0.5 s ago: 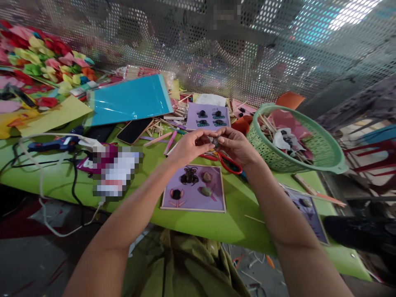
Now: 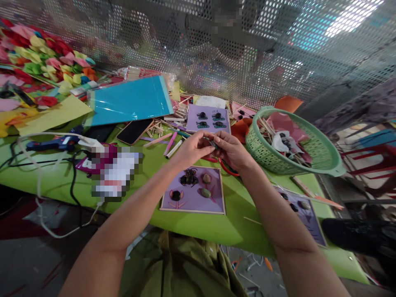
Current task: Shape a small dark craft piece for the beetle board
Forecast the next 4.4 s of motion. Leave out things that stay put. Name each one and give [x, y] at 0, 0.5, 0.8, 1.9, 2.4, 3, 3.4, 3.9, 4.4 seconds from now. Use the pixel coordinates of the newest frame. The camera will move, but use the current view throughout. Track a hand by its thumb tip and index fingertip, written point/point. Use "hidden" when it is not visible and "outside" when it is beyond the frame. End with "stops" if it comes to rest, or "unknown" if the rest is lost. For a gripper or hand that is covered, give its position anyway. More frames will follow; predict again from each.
left hand: [216, 149]/[215, 141] [214, 147]/[218, 140] [214, 147]/[218, 140] [214, 147]/[218, 140] [214, 145]/[217, 140] stops
right hand: [213, 138]/[214, 142] [213, 136]/[216, 141] [212, 136]/[216, 141] [213, 137]/[216, 141] [214, 136]/[216, 142] [214, 135]/[217, 140] [215, 139]/[216, 136] [206, 147]/[209, 139] [207, 148]/[209, 142]

